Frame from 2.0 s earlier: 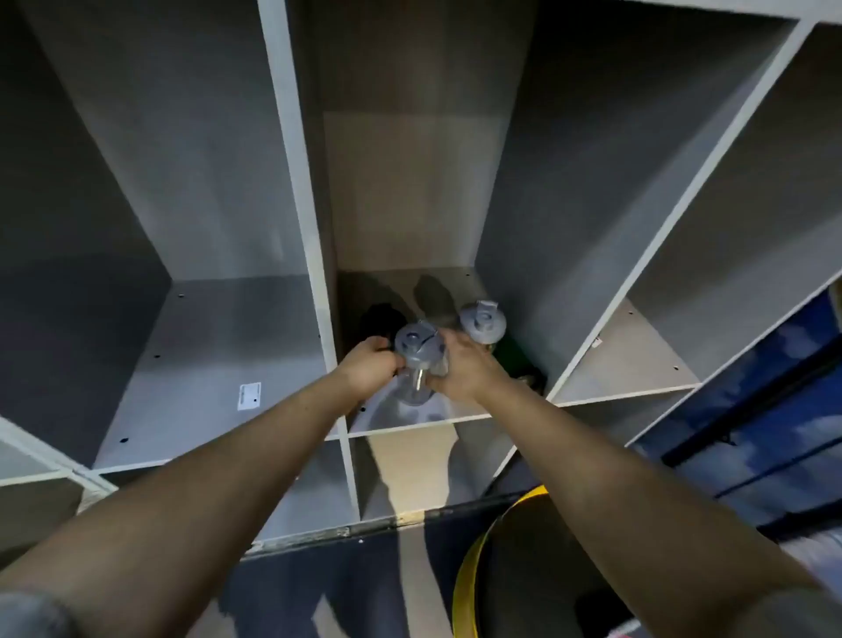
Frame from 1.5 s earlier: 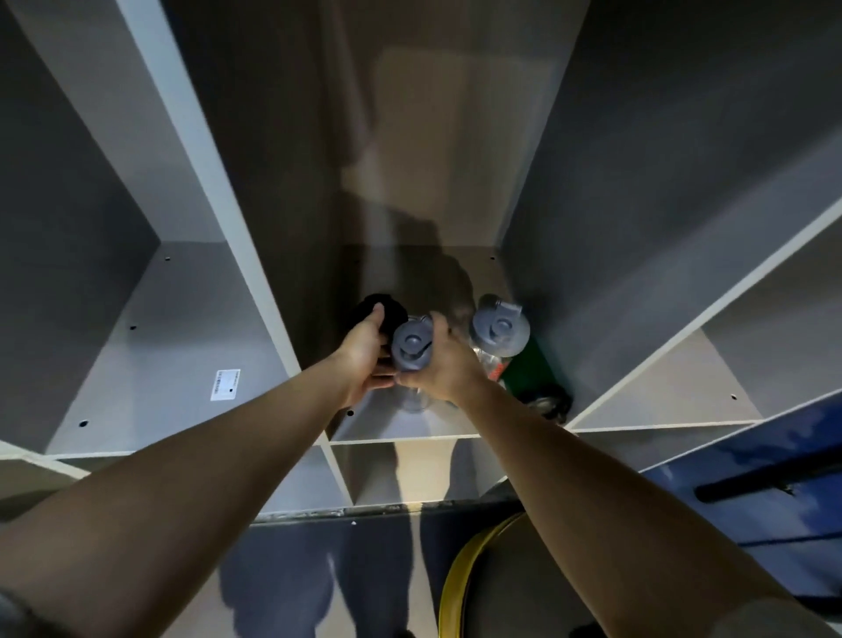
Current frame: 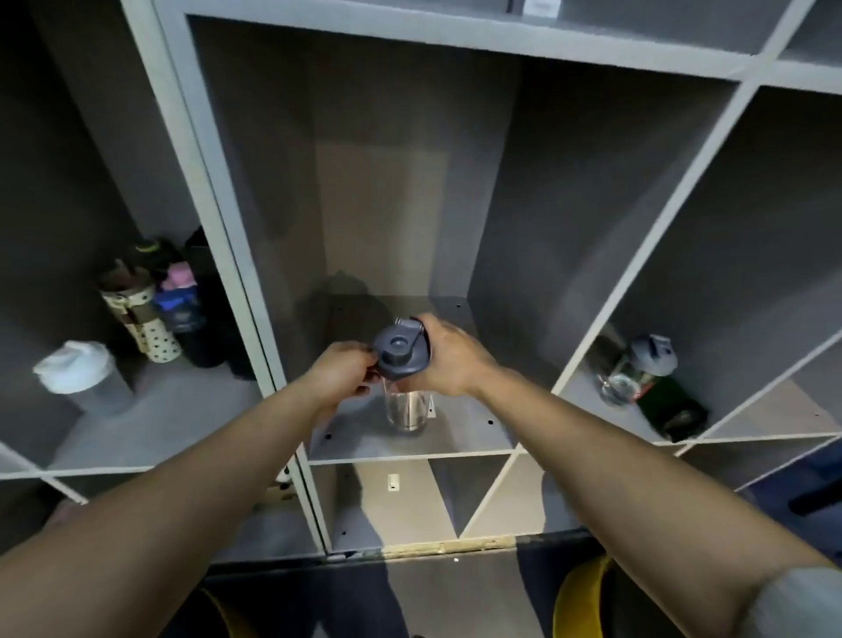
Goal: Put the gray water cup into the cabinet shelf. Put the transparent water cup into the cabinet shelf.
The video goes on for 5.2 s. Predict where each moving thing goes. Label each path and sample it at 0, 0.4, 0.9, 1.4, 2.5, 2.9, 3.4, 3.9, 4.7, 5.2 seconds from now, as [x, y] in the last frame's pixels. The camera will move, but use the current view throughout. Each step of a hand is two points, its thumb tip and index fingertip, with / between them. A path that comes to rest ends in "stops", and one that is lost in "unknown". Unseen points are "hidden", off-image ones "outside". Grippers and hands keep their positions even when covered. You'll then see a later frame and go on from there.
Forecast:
clear shaker cup with gray lid: [404, 375] [364, 380] [348, 385] [355, 382] [346, 382] stops
clear shaker cup with gray lid and red print: [638, 370] [638, 370] [638, 370] [638, 370] [638, 370] [640, 369] [647, 368] [680, 394] [483, 381] [481, 370]
left hand: [373, 357]/[387, 359] [341, 362]/[350, 357] [340, 374]/[348, 373] [348, 362]/[341, 354] [702, 379]/[688, 369] [673, 354]/[659, 346] [675, 355]/[678, 351] [689, 373]/[705, 363] [462, 357]/[476, 360] [470, 349]/[485, 349]
right hand: [391, 391]/[406, 329] [358, 389]/[369, 335] [344, 396]/[349, 341] [368, 391]/[377, 318] [712, 386]/[706, 371] [669, 382]/[667, 345] [669, 380]/[665, 335] [718, 410]/[705, 348] [491, 403]/[503, 341] [487, 382]/[490, 347]

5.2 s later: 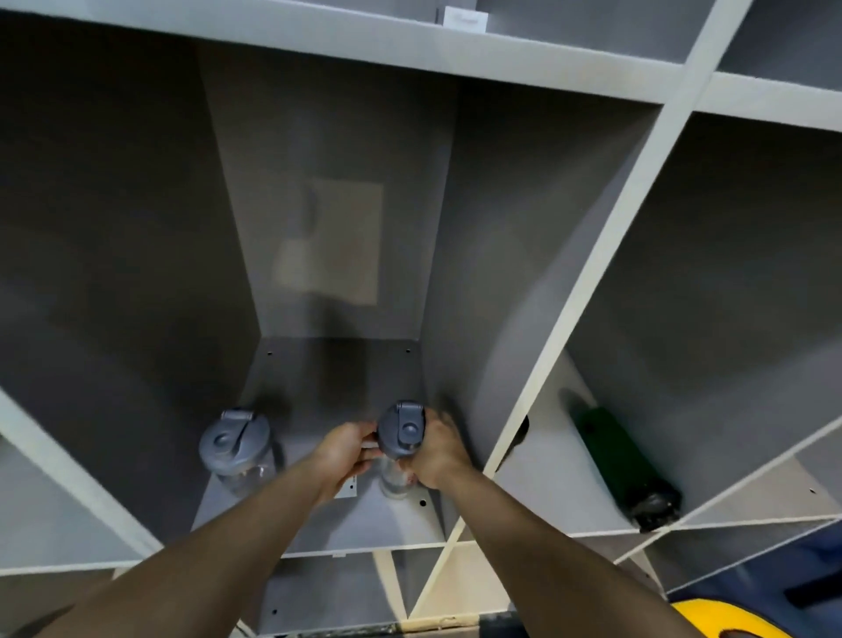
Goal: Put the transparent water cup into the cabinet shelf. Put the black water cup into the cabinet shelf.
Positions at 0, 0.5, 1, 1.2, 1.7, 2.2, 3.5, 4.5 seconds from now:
black shaker cup: [520, 433] [520, 433] [520, 433] [520, 433] [516, 420] [495, 428] [371, 499] [321, 460]
left hand: [375, 429]/[393, 430] [380, 433]/[391, 433] [461, 471]/[476, 488] [567, 511]/[583, 529] [555, 433]/[519, 410] [541, 424]/[523, 417] [311, 477]/[327, 481] [284, 441]/[299, 443]
right hand: [401, 466]/[414, 418] [388, 464]/[409, 418] [486, 493]/[480, 486] [592, 488]/[591, 496] [575, 439]/[568, 410] [511, 454]/[503, 405] [343, 586]/[372, 460] [309, 483]/[331, 436]

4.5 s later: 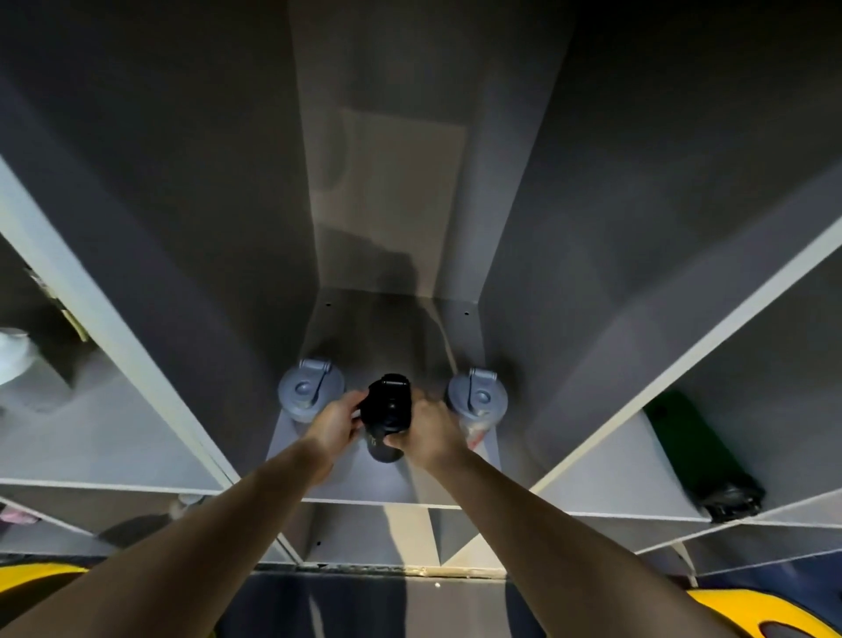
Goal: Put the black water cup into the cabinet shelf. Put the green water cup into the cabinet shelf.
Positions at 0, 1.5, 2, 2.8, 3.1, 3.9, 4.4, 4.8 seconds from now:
green bottle with black lid: [701, 456] [728, 461] [672, 445] [675, 442] [701, 437] [481, 521] [407, 346] [405, 282]
left hand: [365, 396]/[380, 399] [800, 509]/[801, 489] [741, 479]/[753, 485] [750, 442]/[739, 420] [789, 469]/[763, 420] outside/[527, 435] [395, 371]/[358, 245] [353, 321]/[337, 299]
right hand: [383, 438]/[402, 394] outside/[820, 487] [741, 499]/[744, 463] [742, 498]/[721, 427] [774, 482]/[772, 416] outside/[547, 479] [361, 313]/[424, 234] [375, 267]/[426, 220]

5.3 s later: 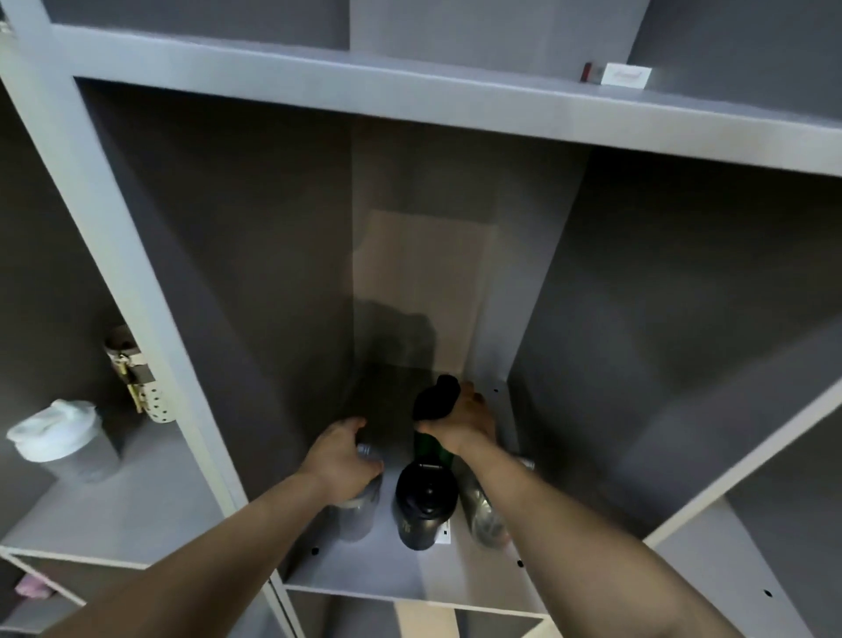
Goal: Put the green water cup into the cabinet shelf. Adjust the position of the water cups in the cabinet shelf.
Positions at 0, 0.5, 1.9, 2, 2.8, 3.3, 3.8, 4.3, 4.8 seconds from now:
clear shaker cup with gray lid: [358, 495] [359, 492] [348, 487] stops
clear shaker cup with gray lid and red print: [487, 510] [487, 510] [487, 510] [487, 510] [487, 510] [487, 510] [487, 510] [507, 503] [511, 504]
left hand: [382, 462]/[363, 418] [372, 479]/[362, 429] [308, 450]/[339, 466] [313, 447]/[336, 459] [404, 523]/[412, 497] [397, 532]/[414, 490] [403, 520]/[411, 490] [483, 504]/[475, 456] [496, 523]/[509, 483]
right hand: [408, 424]/[452, 394] [402, 429]/[445, 392] [363, 499]/[363, 467] [370, 497]/[375, 462] [451, 534]/[443, 484] [449, 539]/[446, 489] [453, 530]/[447, 487] [531, 519]/[533, 467] [527, 528]/[533, 486]

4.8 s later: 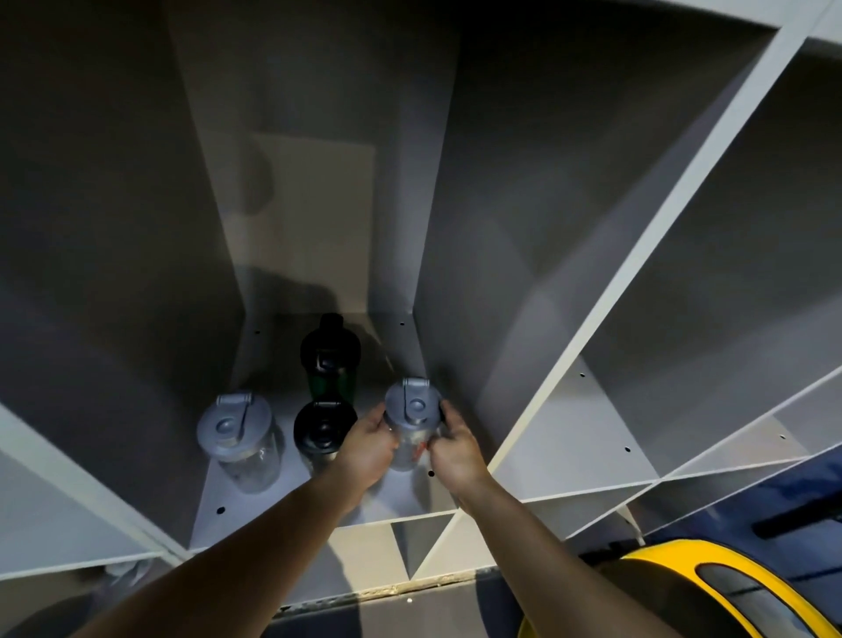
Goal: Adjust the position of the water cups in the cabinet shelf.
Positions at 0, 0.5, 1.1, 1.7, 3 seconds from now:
clear shaker cup with gray lid and red print: [412, 422] [413, 426] [413, 426] [395, 430] [395, 430]
left hand: [395, 441]/[405, 403] [394, 456]/[407, 414] [394, 458]/[407, 417] [338, 389]/[337, 369] [280, 321]/[312, 342]
right hand: [420, 439]/[428, 402] [432, 445]/[428, 405] [430, 444]/[430, 405] [386, 401]/[386, 354] [355, 339]/[345, 356]

